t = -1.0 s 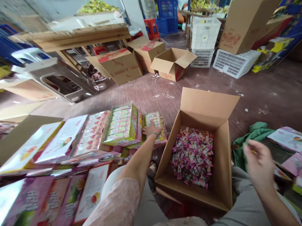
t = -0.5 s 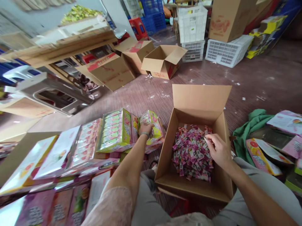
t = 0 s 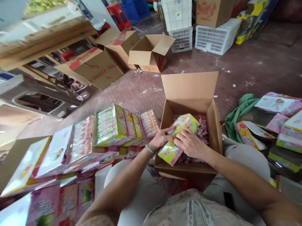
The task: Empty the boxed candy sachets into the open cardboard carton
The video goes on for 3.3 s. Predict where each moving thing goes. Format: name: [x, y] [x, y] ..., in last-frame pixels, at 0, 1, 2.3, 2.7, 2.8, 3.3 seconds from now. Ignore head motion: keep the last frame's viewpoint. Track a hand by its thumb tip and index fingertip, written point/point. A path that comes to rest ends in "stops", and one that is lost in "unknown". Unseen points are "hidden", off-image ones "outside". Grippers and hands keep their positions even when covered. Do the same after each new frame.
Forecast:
green and pink candy box: [178, 139] hidden [191, 124] [218, 118] hidden hidden

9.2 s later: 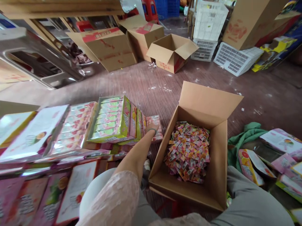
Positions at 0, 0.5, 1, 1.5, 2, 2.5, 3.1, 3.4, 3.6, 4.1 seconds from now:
peach and red candy box: hidden [154, 127] [154, 127] [156, 125] [153, 115] [159, 124] [155, 116] [153, 99] [153, 88] [158, 123]

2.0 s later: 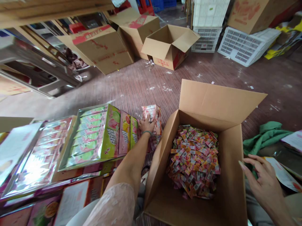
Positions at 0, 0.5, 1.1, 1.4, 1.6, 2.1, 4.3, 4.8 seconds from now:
peach and red candy box: [151, 120] [159, 129] [154, 120] [150, 102] [147, 90] [153, 137] [197, 140] [206, 157]
left hand: [155, 120]/[148, 115] [165, 135]/[161, 124] [159, 120]/[147, 116] [153, 109]/[141, 100] [150, 100]/[136, 89] [155, 137]/[154, 133] [178, 134]/[193, 132] [170, 126]/[185, 130]
right hand: [243, 166]/[242, 161] [240, 168]/[238, 162] [237, 166]/[237, 161] [236, 165]/[235, 161] [238, 167]/[235, 162] [225, 175]/[221, 175] unknown

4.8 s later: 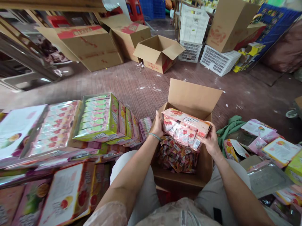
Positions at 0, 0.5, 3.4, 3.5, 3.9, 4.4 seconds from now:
peach and red candy box: [185, 129] [194, 127] hidden hidden hidden hidden
pink and purple candy box: [145, 127] [145, 127] hidden [146, 129] [150, 128] [149, 111]
large open cardboard carton: [183, 143] [183, 143] [193, 146] [193, 144] [193, 141] [193, 144]
right hand: [200, 134]/[208, 122] [209, 128]/[210, 119] [146, 136]/[150, 139] [145, 135]/[150, 138] [146, 133]/[150, 138] [145, 137]/[149, 139]

